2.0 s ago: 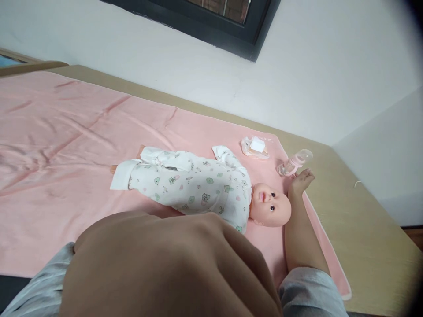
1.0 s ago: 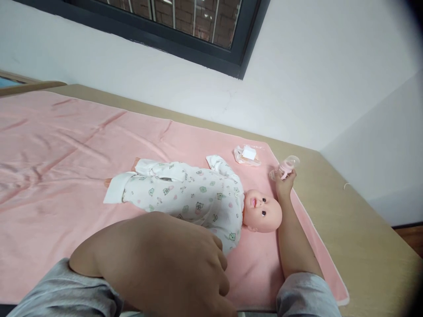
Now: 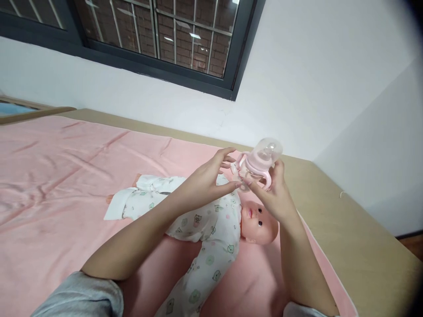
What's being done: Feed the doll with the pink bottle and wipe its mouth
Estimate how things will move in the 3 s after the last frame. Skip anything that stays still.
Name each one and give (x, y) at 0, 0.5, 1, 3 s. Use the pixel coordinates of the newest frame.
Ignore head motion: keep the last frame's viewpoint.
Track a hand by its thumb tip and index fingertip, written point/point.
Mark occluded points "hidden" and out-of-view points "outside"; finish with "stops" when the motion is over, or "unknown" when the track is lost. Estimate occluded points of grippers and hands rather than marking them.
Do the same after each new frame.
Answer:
pink baby bottle: (252, 167) (236, 176) (222, 166) (175, 169)
clear plastic bottle cap: (269, 150) (254, 166) (276, 165) (269, 187)
left hand: (244, 185)/(239, 152) (240, 190)/(244, 166) (227, 177)/(230, 156) (182, 137)/(176, 117)
right hand: (247, 181)/(265, 151) (228, 199)/(245, 160) (270, 172)/(292, 147) (289, 182)/(287, 181)

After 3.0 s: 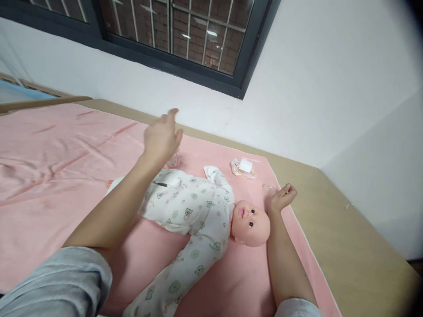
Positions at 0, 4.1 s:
right hand: (290, 187)/(288, 185) (252, 245)/(244, 247)

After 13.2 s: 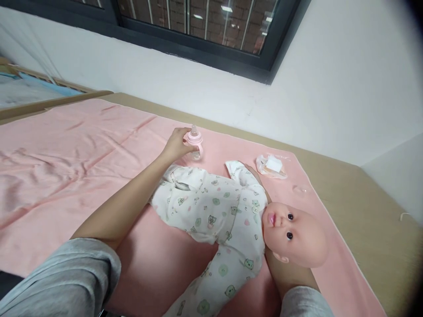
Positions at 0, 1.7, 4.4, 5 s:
pink baby bottle: (194, 145) (216, 159) stops
baby doll in white pajamas: hidden (212, 208) (247, 230) (247, 230)
white wipe: (274, 164) (274, 164) (274, 164) (277, 184)
left hand: (197, 149)/(193, 132) (247, 163)/(252, 148) (322, 209)/(313, 207) (287, 179)/(287, 165)

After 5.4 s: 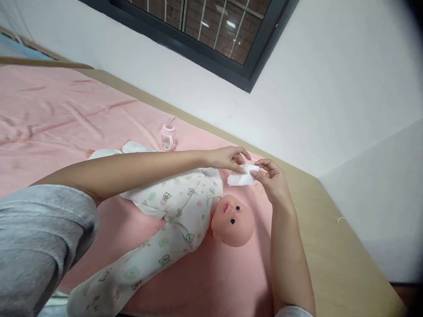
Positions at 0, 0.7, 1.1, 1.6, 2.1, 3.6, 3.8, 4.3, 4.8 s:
white wipe: (243, 176) (239, 179) (236, 180) (217, 195) (217, 204) (219, 205) (219, 205) (223, 200) (225, 198)
left hand: (246, 174)/(251, 162) (238, 190)/(240, 184) (238, 185)/(241, 180) (223, 197)/(220, 197) (220, 204)/(217, 205) (219, 202)/(216, 206) (219, 200)/(214, 205) (218, 193)/(221, 203) (218, 192)/(224, 201)
right hand: (252, 172)/(256, 166) (249, 169)/(254, 159) (238, 174)/(241, 161) (242, 170)/(242, 168) (228, 179)/(227, 180) stops

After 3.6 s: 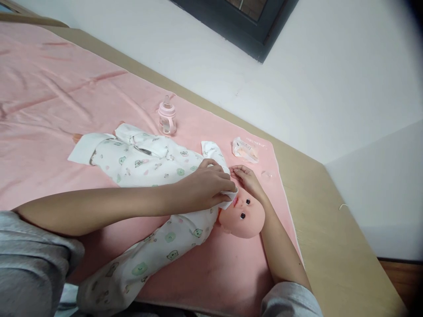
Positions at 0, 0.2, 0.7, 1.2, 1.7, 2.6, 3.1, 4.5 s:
white wipe: (229, 199) (229, 199) (232, 193) (234, 191) (237, 190) (236, 193) (231, 197) (230, 188)
left hand: (228, 195)/(224, 200) (228, 193)/(222, 198) (226, 185)/(230, 196) (227, 185)/(234, 195) (224, 184)/(239, 196) (225, 188)/(239, 198) (220, 187)/(231, 202) (219, 183)/(229, 195)

